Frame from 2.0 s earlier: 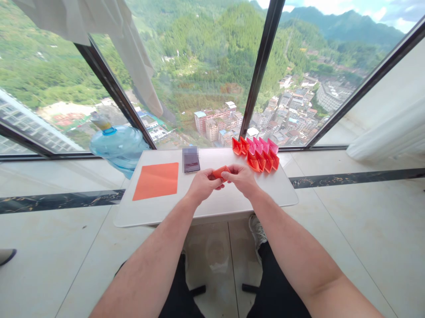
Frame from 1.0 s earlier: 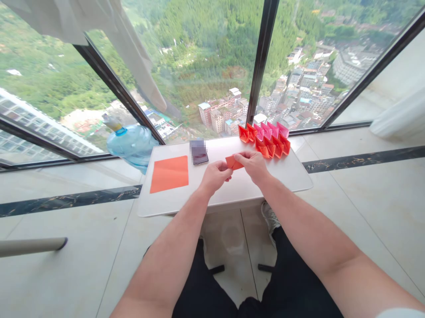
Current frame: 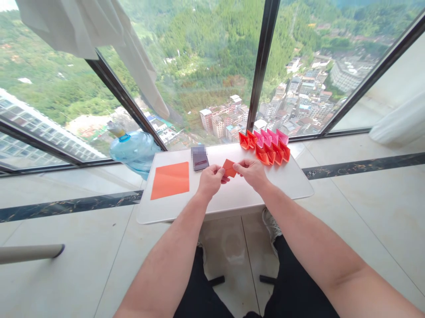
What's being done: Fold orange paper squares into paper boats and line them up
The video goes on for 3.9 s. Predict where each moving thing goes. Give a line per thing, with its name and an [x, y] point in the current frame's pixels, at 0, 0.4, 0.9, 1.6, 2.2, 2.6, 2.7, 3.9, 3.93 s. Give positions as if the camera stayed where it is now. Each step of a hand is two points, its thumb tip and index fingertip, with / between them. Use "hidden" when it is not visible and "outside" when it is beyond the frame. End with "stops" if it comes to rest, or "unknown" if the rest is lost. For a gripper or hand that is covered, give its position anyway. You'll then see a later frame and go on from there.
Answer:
orange folded paper boat: [229, 168] [227, 163] [227, 173] [226, 171] [225, 170] [229, 174] [228, 174] [219, 167] [221, 167]
left hand: [229, 167]/[226, 173] [228, 167]/[222, 165] [229, 169]/[224, 169] [223, 167]/[219, 166] [235, 169]/[231, 167] [227, 164]/[228, 167] [224, 162]/[225, 166] [209, 157]/[213, 161] [210, 157]/[214, 162]
right hand: [234, 165]/[236, 170] [232, 163]/[233, 167] [228, 172]/[228, 168] [227, 168]/[232, 170] [231, 169]/[230, 167] [232, 170]/[232, 172] [232, 170]/[232, 171] [229, 178]/[225, 160] [228, 178]/[224, 159]

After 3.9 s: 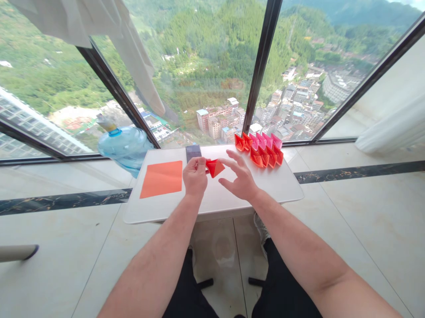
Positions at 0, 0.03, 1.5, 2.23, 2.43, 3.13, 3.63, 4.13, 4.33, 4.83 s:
orange folded paper boat: [214, 167] [215, 167] [218, 167] [218, 168] [217, 168] [217, 167] [218, 161] [219, 159] [220, 165] [217, 167]
left hand: [204, 156]/[208, 162] [205, 157]/[208, 162] [211, 160]/[215, 161] [210, 159]/[214, 162] [209, 159]/[215, 162] [211, 160]/[217, 163] [209, 150]/[209, 157] [218, 156]/[218, 156] [220, 163]/[219, 162] [214, 169]/[214, 165]
right hand: [223, 179]/[220, 160] [222, 179]/[219, 159] [220, 176]/[215, 177] [219, 180]/[212, 178] [219, 180]/[213, 179] [220, 179]/[214, 175] [222, 172]/[216, 169] [222, 170]/[217, 167] [221, 174]/[217, 170] [223, 173]/[218, 175]

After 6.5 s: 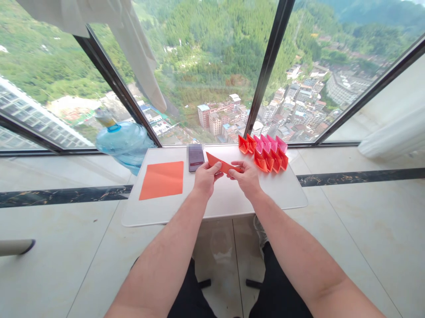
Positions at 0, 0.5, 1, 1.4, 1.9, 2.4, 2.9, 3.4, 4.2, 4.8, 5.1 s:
orange folded paper boat: [222, 164] [224, 163] [226, 164] [228, 164] [229, 165] [228, 168] [230, 168] [227, 167] [229, 168] [227, 167] [225, 168]
left hand: [224, 162]/[221, 162] [227, 165]/[222, 163] [227, 165]/[222, 164] [226, 164]/[223, 166] [228, 166]/[224, 168] [232, 168]/[226, 169] [232, 168]/[226, 172] [226, 164]/[222, 169] [233, 174]/[227, 172] [223, 167]/[219, 171] [219, 163]/[217, 166]
right hand: [228, 170]/[231, 165] [229, 169]/[234, 163] [227, 169]/[230, 168] [232, 165]/[232, 166] [234, 164]/[235, 169] [229, 169]/[229, 168] [232, 166]/[233, 171] [230, 167]/[232, 169] [231, 173]/[234, 172] stops

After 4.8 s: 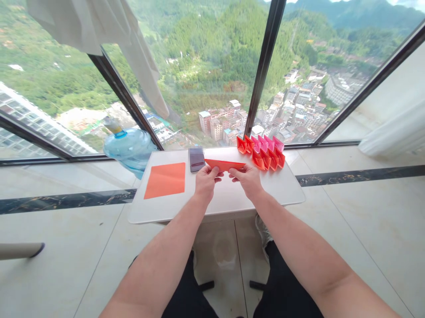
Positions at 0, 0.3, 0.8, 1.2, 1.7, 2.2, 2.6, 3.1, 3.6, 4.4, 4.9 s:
orange folded paper boat: [225, 165] [224, 166] [220, 171] [223, 173] [223, 174] [223, 174] [223, 175] [217, 173] [212, 171] [249, 159] [249, 160]
left hand: [221, 165]/[218, 169] [217, 162]/[217, 165] [219, 169]/[217, 163] [221, 171]/[220, 166] [219, 171]/[220, 166] [212, 168]/[216, 164] [214, 170]/[216, 167] [209, 169]/[210, 164] [205, 168]/[205, 164] [223, 176]/[223, 175] [223, 176]/[224, 176]
right hand: [230, 170]/[231, 168] [230, 170]/[230, 170] [226, 175]/[223, 174] [227, 178]/[224, 179] [229, 178]/[226, 181] [230, 177]/[229, 180] [230, 178]/[229, 180] [226, 180]/[223, 178] [226, 182]/[224, 185] [253, 172]/[253, 176] [252, 172]/[252, 173]

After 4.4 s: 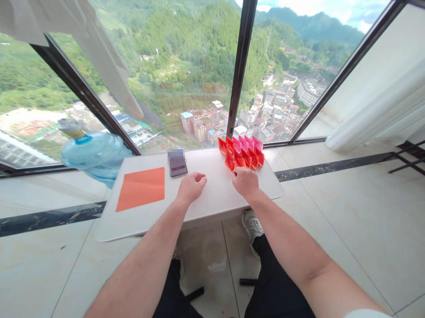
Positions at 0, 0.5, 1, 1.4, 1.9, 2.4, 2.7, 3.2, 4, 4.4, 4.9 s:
orange folded paper boat: [230, 161] [230, 161] [229, 160] [230, 159] [229, 160] [228, 161] [228, 160] [221, 162] stops
orange paper square: [141, 188] [141, 188] [141, 188] [141, 188] [141, 188] [141, 188] [141, 188] [141, 188] [135, 192] [186, 184] [193, 184]
left hand: [205, 179]/[206, 178] [205, 179]/[206, 179] [205, 180]/[206, 180] [205, 180]/[207, 180] [205, 180]/[206, 180] [205, 180]/[206, 180] [205, 180]/[206, 180] [175, 175]/[174, 173] [138, 198]/[118, 189] [180, 183]/[167, 171] [185, 184]/[182, 181]
right hand: [235, 173]/[235, 177] [234, 173]/[235, 174] [233, 172]/[235, 172] [232, 170]/[233, 173] [229, 170]/[233, 171] [227, 172]/[231, 171] [230, 171]/[233, 171] [225, 171]/[227, 173] [207, 182]/[206, 183] [200, 177]/[203, 175] [215, 180]/[219, 175]

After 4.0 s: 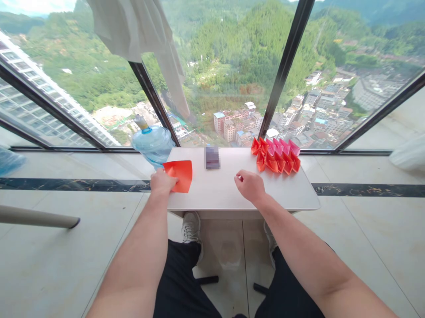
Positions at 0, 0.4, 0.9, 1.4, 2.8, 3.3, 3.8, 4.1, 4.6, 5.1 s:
orange paper square: [179, 175] [220, 175] [227, 176] [228, 179] [235, 164] stops
left hand: [179, 180]/[166, 171] [215, 174]/[204, 161] [219, 175]/[216, 172] [221, 181]/[220, 176] [218, 177]/[223, 164] [224, 168]/[223, 169] stops
right hand: [237, 178]/[236, 178] [233, 171]/[235, 171] [246, 177]/[251, 173] [249, 176]/[254, 174] [250, 170]/[247, 165] [248, 169]/[247, 169] [249, 167]/[249, 166] [251, 165]/[253, 167] [252, 163]/[256, 159] [252, 164]/[255, 166]

